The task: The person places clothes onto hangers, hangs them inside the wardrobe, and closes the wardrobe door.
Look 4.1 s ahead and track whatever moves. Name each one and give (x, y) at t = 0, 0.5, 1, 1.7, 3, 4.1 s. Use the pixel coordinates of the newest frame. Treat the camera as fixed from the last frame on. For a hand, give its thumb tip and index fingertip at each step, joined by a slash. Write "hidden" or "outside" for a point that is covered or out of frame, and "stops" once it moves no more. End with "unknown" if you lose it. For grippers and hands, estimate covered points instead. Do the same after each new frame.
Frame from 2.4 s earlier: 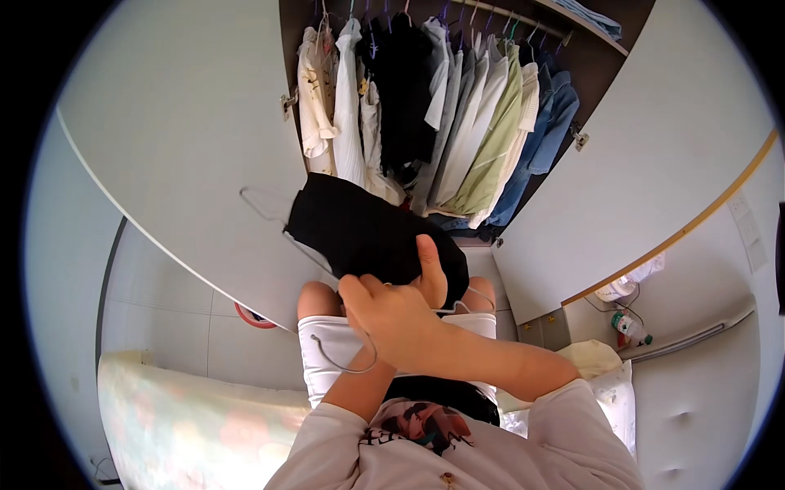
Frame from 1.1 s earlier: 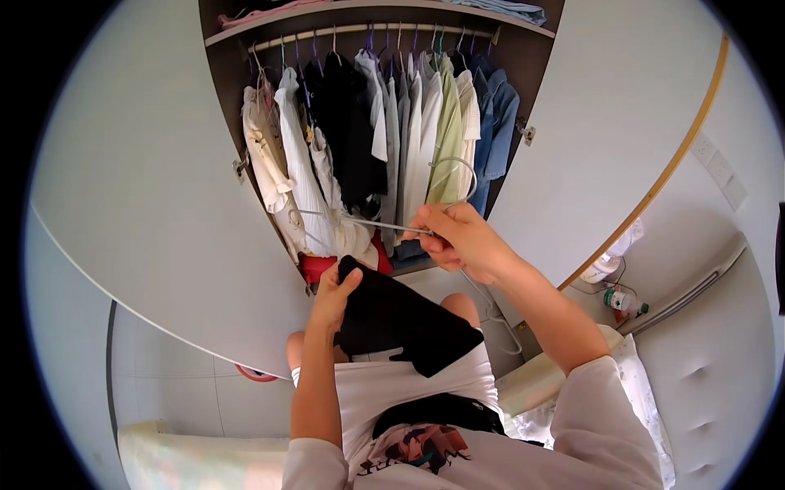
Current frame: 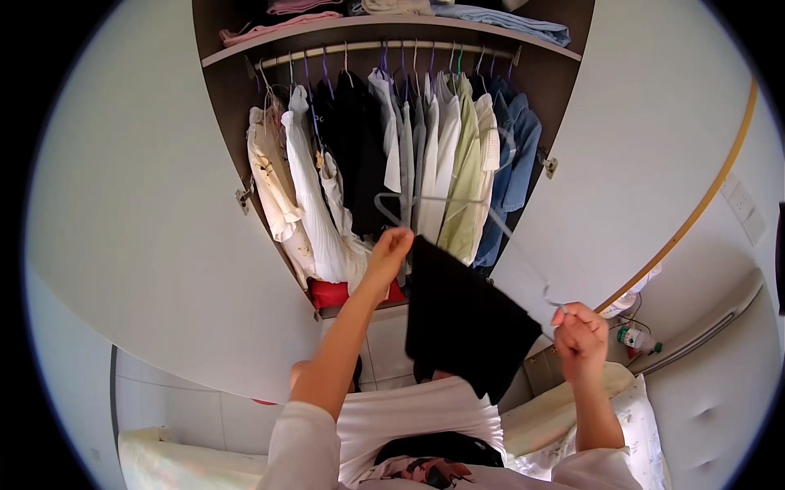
black garment: (464, 318) (525, 267) (478, 228) (432, 148) hidden (427, 135)
gray wire hanger: (485, 233) (545, 195) (493, 156) (450, 85) hidden hidden
left hand: (409, 234)/(413, 235) (437, 163)/(444, 148) (374, 144)/(362, 136) (367, 150)/(355, 141) (360, 170)/(345, 147) (345, 279)/(326, 254)
right hand: (571, 313)/(557, 320) (613, 277)/(601, 283) (554, 215)/(542, 223) (462, 81)/(461, 84) (481, 153)/(482, 150) unknown

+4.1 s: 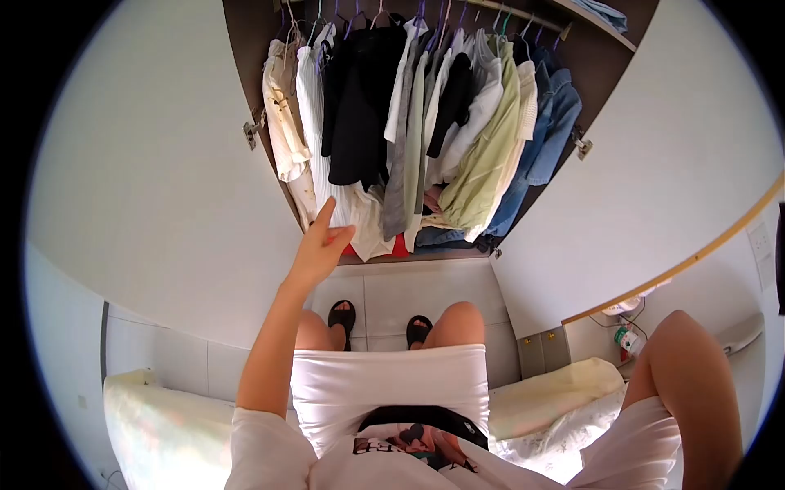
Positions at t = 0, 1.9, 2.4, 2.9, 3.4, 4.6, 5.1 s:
cream dress with yellow flowers: (365, 220) (365, 220) (365, 220) (365, 220) (358, 146) (401, 170) (484, 148)
purple hanger: (332, 39) (332, 39) (332, 39) (328, 32) (351, 15) outside hidden

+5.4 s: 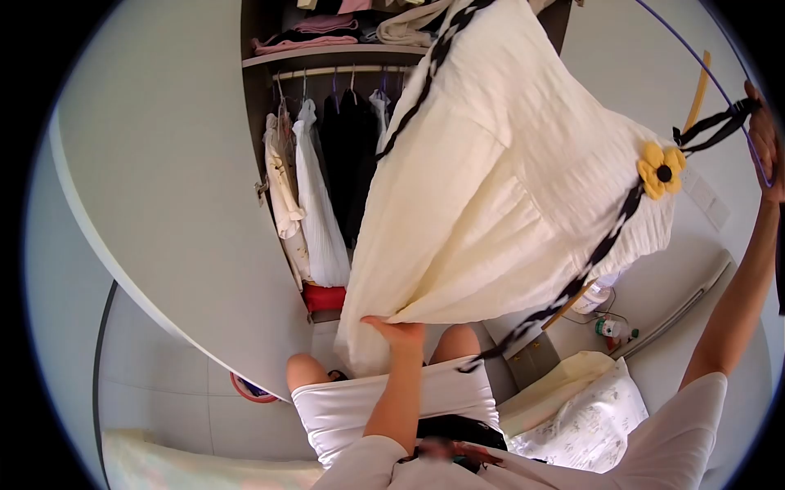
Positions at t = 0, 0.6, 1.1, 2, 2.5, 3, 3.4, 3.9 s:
cream dress with yellow flowers: (491, 196) (489, 255) (328, 273) (354, 344) (371, 309) (390, 334) (344, 303) (347, 329)
purple hanger: (711, 67) (671, 124) (424, 203) (361, 217) (369, 219) (382, 227) (403, 218) (409, 225)
left hand: (361, 316)/(387, 283) (302, 298)/(314, 282) (319, 224)/(330, 201) (362, 287)/(351, 285) (426, 315)/(431, 308) (345, 255)/(341, 259) (285, 190)/(284, 205) (358, 282)/(347, 286)

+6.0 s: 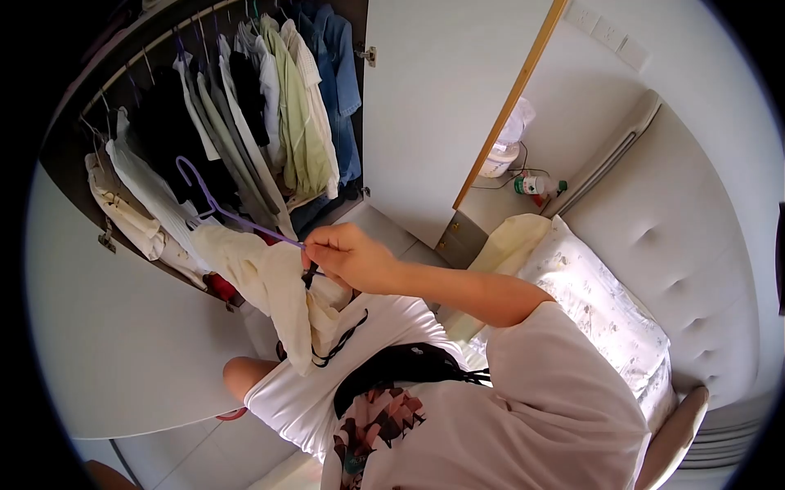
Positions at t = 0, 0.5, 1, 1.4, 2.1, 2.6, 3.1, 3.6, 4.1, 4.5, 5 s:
cream dress with yellow flowers: hidden hidden (190, 226) (151, 215) (157, 170) (157, 169) (163, 173) (163, 173) hidden hidden hidden
purple hanger: hidden hidden (134, 159) (104, 133) (112, 107) (112, 113) (129, 135) (129, 135) hidden hidden hidden
plain white wardrobe door: (116, 337) (116, 337) (116, 337) (116, 337) (65, 342) (68, 340) (74, 343) (94, 327) (181, 255) (148, 168) (146, 136)
white wardrobe door with gold handle: (448, 98) (448, 98) (448, 98) (448, 98) (448, 98) (448, 98) (448, 98) (445, 105) (430, 102) (443, 105) (326, 37)

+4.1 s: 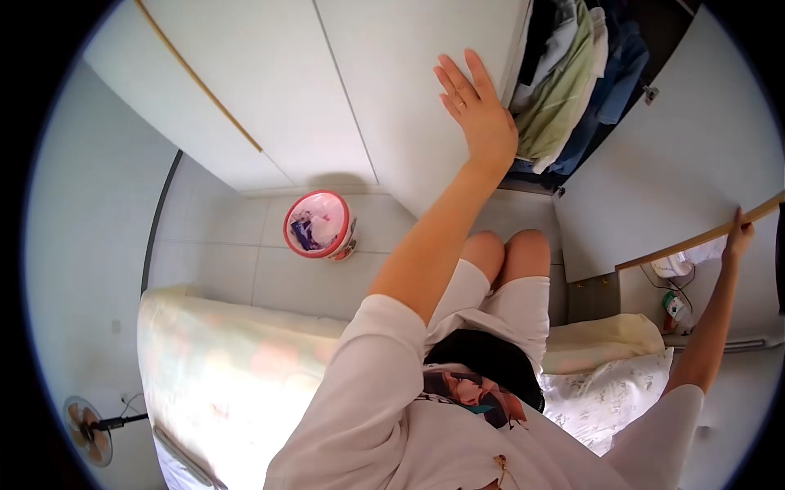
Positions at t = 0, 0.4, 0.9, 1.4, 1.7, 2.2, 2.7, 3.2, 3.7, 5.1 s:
plain white wardrobe door: (423, 92) (446, 6) outside (442, 1) (442, 10) (450, 54) (456, 95) stops
white wardrobe door with gold handle: (669, 171) (680, 178) (626, 44) (591, 38) (583, 35) (585, 32) (566, 103) stops
left hand: (493, 112)/(465, 57) (539, 89)/(517, 49) (518, 61)/(502, 33) unknown
right hand: (738, 206)/(735, 216) (708, 205)/(708, 216) (590, 81)/(597, 91) (535, 46)/(538, 39) (528, 40)/(527, 34) (525, 39)/(527, 31) (599, 139)/(614, 134) (691, 332)/(702, 321) (688, 321)/(692, 322) (658, 318)/(667, 312)

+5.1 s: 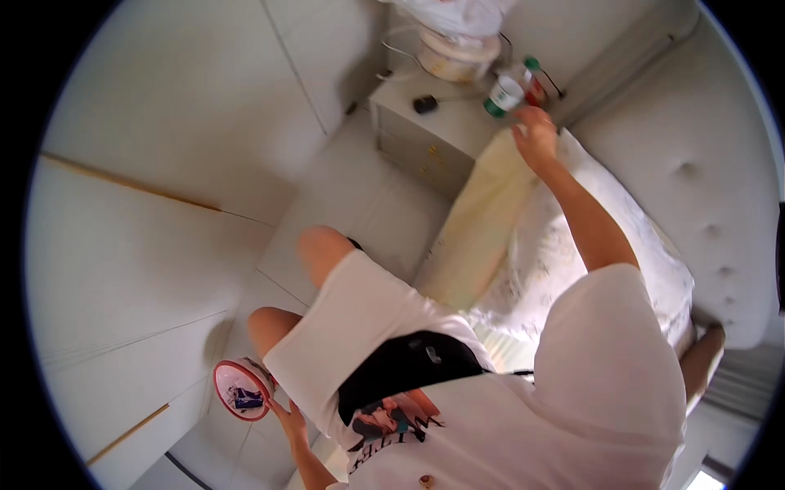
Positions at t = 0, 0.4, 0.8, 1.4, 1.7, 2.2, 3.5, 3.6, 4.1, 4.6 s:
black phone: hidden hidden hidden hidden hidden (372, 458) (368, 478) (360, 479) outside outside
left hand: (292, 399)/(269, 399) (283, 384)/(263, 382) (296, 411)/(274, 412) (305, 411)/(282, 412) (309, 416)/(289, 419) (332, 450)/(321, 469) (363, 486)/(374, 477) (362, 487)/(374, 477) outside outside
right hand: (515, 128)/(516, 112) (545, 177)/(544, 160) (519, 141)/(527, 131) (512, 172)/(519, 167) (509, 180)/(511, 169) (429, 185)/(440, 175) outside unknown

